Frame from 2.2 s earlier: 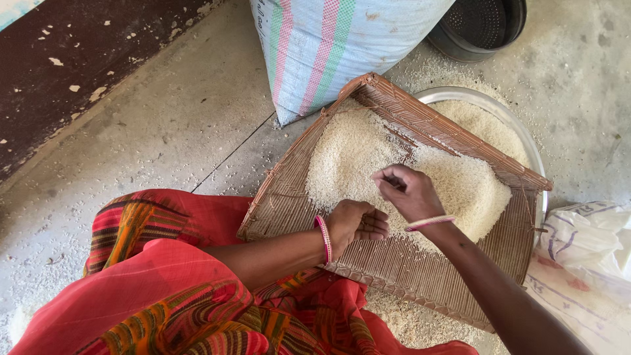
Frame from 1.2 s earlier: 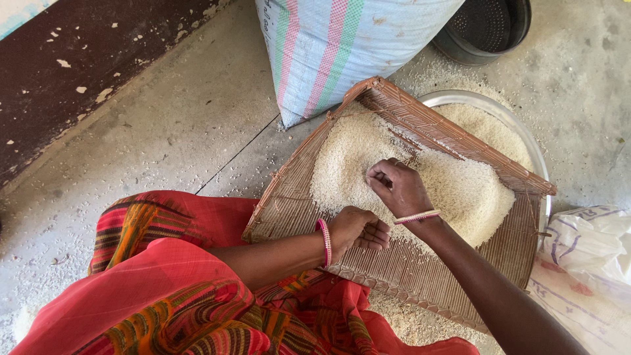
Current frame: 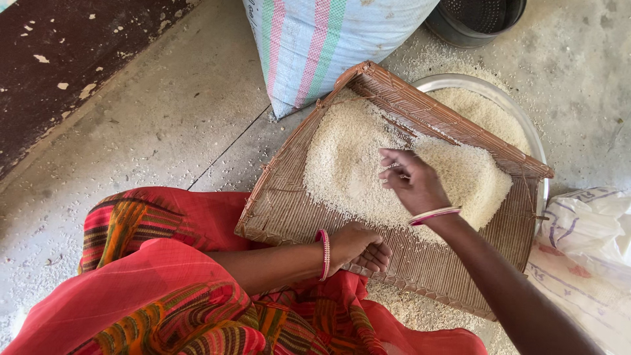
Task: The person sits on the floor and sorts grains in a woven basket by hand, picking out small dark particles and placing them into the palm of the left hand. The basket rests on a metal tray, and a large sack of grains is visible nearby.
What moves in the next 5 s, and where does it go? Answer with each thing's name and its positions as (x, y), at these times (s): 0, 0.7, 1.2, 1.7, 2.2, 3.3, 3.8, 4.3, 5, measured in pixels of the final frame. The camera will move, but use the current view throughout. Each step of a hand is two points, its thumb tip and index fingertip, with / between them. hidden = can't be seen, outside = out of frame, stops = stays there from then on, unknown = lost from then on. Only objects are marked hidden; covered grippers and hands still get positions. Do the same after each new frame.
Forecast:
left hand: (379, 238)/(385, 255) (381, 239)/(388, 258) (380, 241)/(387, 258) (379, 238)/(385, 255) (379, 237)/(386, 256) (380, 237)/(386, 255) (378, 236)/(386, 254) (363, 208)/(374, 222) (376, 242)/(383, 259)
right hand: (386, 174)/(383, 157) (390, 170)/(390, 175) (392, 151)/(380, 156) (363, 188)/(363, 178) (360, 189)/(362, 179) (361, 189)/(364, 181) (365, 189)/(370, 185) (371, 217)/(376, 215) (383, 185)/(360, 175)

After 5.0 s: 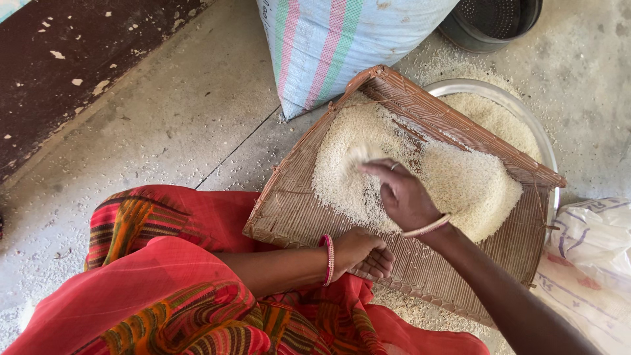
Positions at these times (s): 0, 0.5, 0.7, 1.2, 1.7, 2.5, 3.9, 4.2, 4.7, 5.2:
pile of white rice grains: (414, 176) (414, 174) (413, 175) (417, 178) (415, 181) (417, 188) (424, 185) (419, 186) (425, 184) (417, 191)
right hand: (390, 187)/(367, 176) (364, 181)/(343, 167) (379, 169)/(369, 164) (393, 159)/(401, 173) (385, 202)/(390, 216) (413, 169)/(416, 147) (374, 167)/(361, 157) (406, 184)/(404, 184) (381, 158)/(381, 157) (444, 180)/(443, 174)

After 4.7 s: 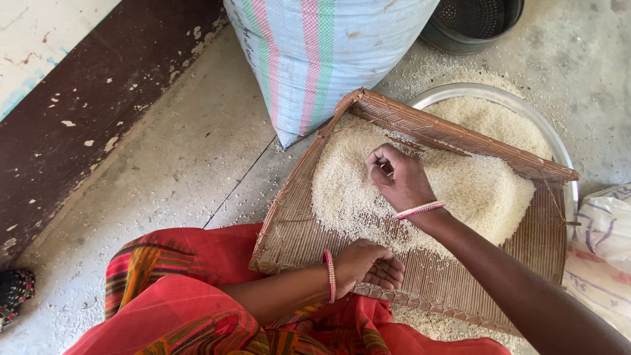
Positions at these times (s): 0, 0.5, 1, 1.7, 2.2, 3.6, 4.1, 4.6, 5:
left hand: (388, 251)/(397, 270) (386, 248)/(397, 269) (385, 251)/(395, 269) (388, 253)/(396, 273) (389, 254)/(398, 273) (374, 221)/(388, 237) (365, 188)/(389, 198) (405, 223)/(433, 223) (491, 330)/(498, 288)
right hand: (372, 168)/(372, 166) (444, 179)/(442, 173) (414, 194)/(404, 189) (392, 211)/(387, 208) (383, 220)/(386, 214) (388, 216)/(393, 214) (380, 229)/(370, 224) (394, 229)/(388, 218) (430, 259)/(425, 253)

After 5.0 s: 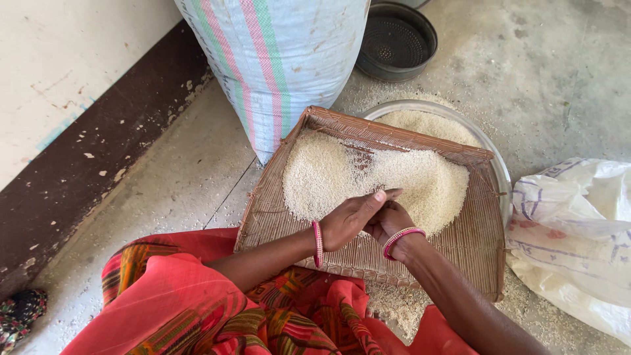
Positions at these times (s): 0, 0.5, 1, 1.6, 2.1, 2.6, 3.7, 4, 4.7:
pile of white rice grains: (375, 182) (375, 182) (375, 182) (375, 182) (375, 182) (375, 182) (390, 194) stops
left hand: (377, 195)/(397, 194) (424, 242)/(418, 226) (452, 222)/(441, 226) (506, 156)/(481, 142) (444, 155)/(440, 161) (380, 168)/(384, 173) (359, 166)/(360, 173) (359, 167)/(362, 172) (353, 160)/(358, 163)
right hand: (369, 206)/(367, 205) (371, 267)/(368, 258) (427, 265)/(420, 263) (524, 212)/(529, 199) (519, 176)/(506, 171) (426, 151)/(421, 145) (395, 216)/(396, 196) (369, 206)/(367, 186) (337, 205)/(373, 196)

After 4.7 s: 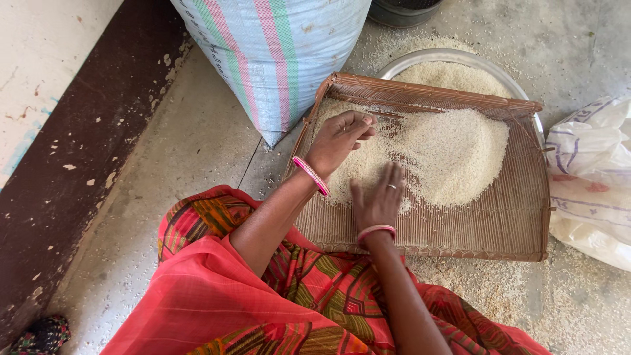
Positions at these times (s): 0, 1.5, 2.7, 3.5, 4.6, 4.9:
pile of white rice grains: (412, 156) (398, 157) stops
left hand: (368, 122)/(374, 125) (360, 113)/(368, 121) (342, 101)/(369, 114) (334, 107)/(393, 115) (345, 108)/(388, 117) (368, 115)/(381, 116)
right hand: (352, 179)/(392, 161) (352, 174)/(348, 166) (356, 168)/(358, 166) (363, 171)/(356, 164) (367, 166)/(371, 169) (391, 158)/(393, 166)

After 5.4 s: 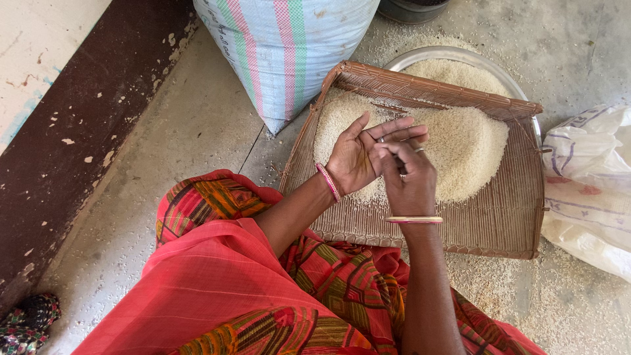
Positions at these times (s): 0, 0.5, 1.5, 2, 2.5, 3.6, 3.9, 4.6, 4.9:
left hand: (365, 108)/(414, 119) (342, 79)/(385, 78) (341, 79)/(384, 82) (348, 85)/(388, 91) (359, 94)/(398, 105) stops
right hand: (382, 150)/(379, 147) (383, 185)/(386, 174) (403, 167)/(398, 151) (370, 164)/(366, 141) (438, 186)/(443, 162) (381, 173)/(383, 166) (384, 172)/(386, 170) (392, 168)/(394, 161) (392, 168)/(394, 161)

